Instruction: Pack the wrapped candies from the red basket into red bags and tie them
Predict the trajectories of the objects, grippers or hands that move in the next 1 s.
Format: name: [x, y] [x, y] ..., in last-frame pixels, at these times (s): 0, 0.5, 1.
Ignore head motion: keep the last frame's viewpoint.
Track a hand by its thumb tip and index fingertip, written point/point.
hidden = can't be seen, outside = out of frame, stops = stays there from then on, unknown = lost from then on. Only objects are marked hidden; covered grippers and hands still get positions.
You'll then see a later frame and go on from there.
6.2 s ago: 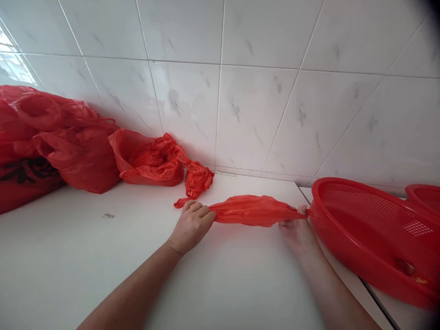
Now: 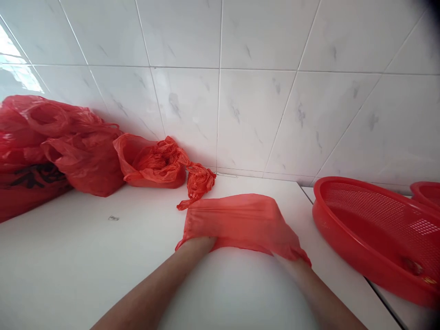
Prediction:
empty red plastic bag: [239, 224] [242, 225] [249, 242]
left hand: [237, 200]/[232, 197] [226, 218]/[224, 216] [231, 233]/[239, 217]

